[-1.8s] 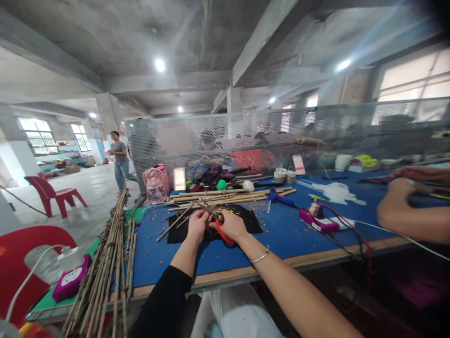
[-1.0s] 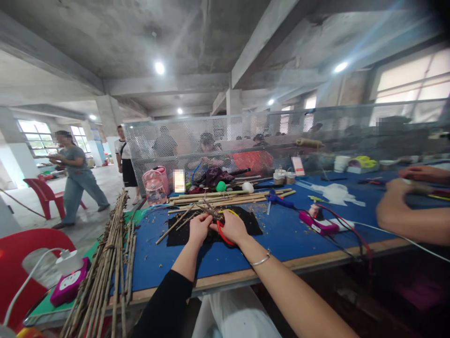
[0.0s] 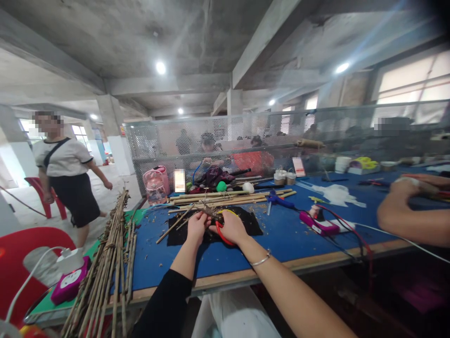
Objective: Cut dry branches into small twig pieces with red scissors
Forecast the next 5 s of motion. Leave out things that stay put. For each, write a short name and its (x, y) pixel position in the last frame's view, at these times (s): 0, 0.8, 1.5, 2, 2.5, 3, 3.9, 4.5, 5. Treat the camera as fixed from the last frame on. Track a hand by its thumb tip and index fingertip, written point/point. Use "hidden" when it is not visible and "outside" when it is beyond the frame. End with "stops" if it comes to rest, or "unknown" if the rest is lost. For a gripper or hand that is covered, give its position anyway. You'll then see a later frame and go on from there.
left hand: (209, 212)/(209, 212) (209, 212)/(211, 214) (208, 213)/(212, 216) (208, 213)/(210, 217) (209, 214)/(210, 216) (208, 214)/(210, 218) (208, 216)/(212, 218) (208, 216)/(208, 221) (216, 225)/(216, 227)

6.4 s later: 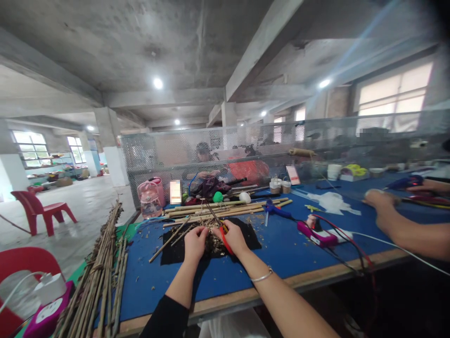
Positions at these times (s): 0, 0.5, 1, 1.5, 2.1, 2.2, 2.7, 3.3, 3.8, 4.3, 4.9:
red-handled scissors: (221, 228) (217, 233) (215, 236) stops
right hand: (216, 230)/(220, 231) (213, 236)/(218, 234) (210, 241)/(217, 230) (211, 242)/(218, 235) (210, 239)/(218, 236) (210, 239)/(217, 236) (209, 239)/(218, 229) (209, 238)/(219, 234) (209, 241)/(217, 230) stops

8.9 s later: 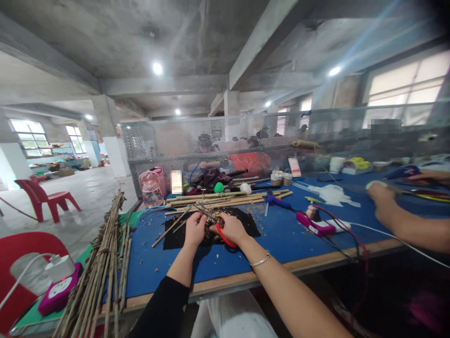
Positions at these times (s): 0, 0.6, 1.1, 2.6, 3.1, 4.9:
red-handled scissors: (217, 225) (226, 217) (245, 208) (237, 202) (239, 204) hidden
pile of cut twig pieces: (211, 233) (211, 233) (211, 223) stops
left hand: (206, 215)/(209, 216) (203, 217)/(199, 215) (236, 236)/(233, 228) (197, 213)/(200, 211) (204, 209)/(212, 206) (188, 226)/(191, 220)
right hand: (212, 227)/(220, 223) (220, 216)/(225, 219) (239, 202)/(239, 211) (232, 199)/(235, 209) (232, 201)/(236, 207) unknown

